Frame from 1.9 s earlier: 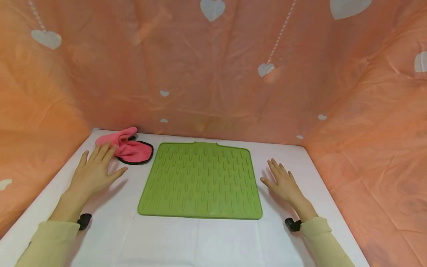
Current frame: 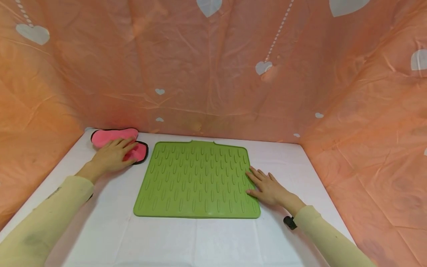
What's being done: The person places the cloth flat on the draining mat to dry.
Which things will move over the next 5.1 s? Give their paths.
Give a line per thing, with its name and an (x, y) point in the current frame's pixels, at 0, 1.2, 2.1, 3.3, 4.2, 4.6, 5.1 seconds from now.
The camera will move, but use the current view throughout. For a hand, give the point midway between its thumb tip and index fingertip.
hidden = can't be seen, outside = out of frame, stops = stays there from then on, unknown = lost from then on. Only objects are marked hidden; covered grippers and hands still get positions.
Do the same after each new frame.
pink cloth with black trim: (121, 145) (122, 144) (157, 138) (194, 169) (194, 171) stops
left hand: (134, 151) (127, 144) (157, 136) (200, 181) (199, 186) (191, 177) (164, 164)

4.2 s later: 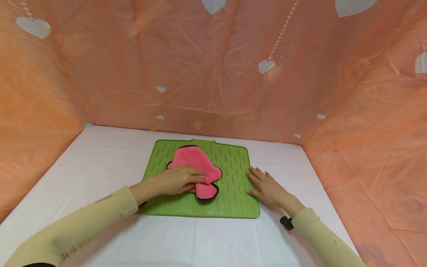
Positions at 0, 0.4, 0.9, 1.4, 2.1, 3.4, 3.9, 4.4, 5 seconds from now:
left hand: (199, 186) (191, 176) (165, 163) (163, 165) (166, 169) (154, 164) (150, 177) (155, 174) (153, 178)
right hand: (245, 182) (234, 181) (208, 197) (207, 202) (210, 199) (227, 183) (219, 193) (219, 189) (226, 184)

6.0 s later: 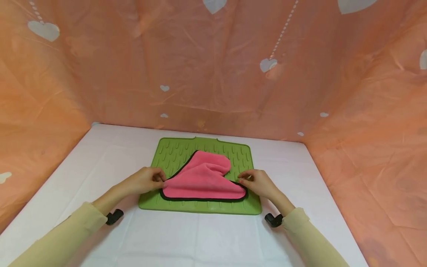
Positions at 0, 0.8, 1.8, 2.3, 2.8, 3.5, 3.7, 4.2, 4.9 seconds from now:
left hand: (163, 185) (167, 182) (158, 176) (163, 177) (178, 162) (183, 164) (184, 164) (182, 164) (166, 160)
right hand: (236, 181) (229, 182) (248, 176) (240, 171) (228, 171) (225, 173) (226, 174) (228, 173) (243, 162)

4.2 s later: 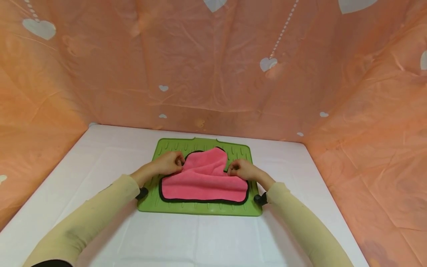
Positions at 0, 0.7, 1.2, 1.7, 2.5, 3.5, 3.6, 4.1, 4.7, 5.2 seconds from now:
left hand: (181, 165) (165, 161) (167, 166) (168, 149) (175, 149) (173, 141) (173, 141) (173, 144) (173, 145) (171, 160)
right hand: (228, 174) (243, 163) (240, 172) (237, 153) (231, 157) (237, 154) (238, 152) (235, 153) (236, 153) (243, 170)

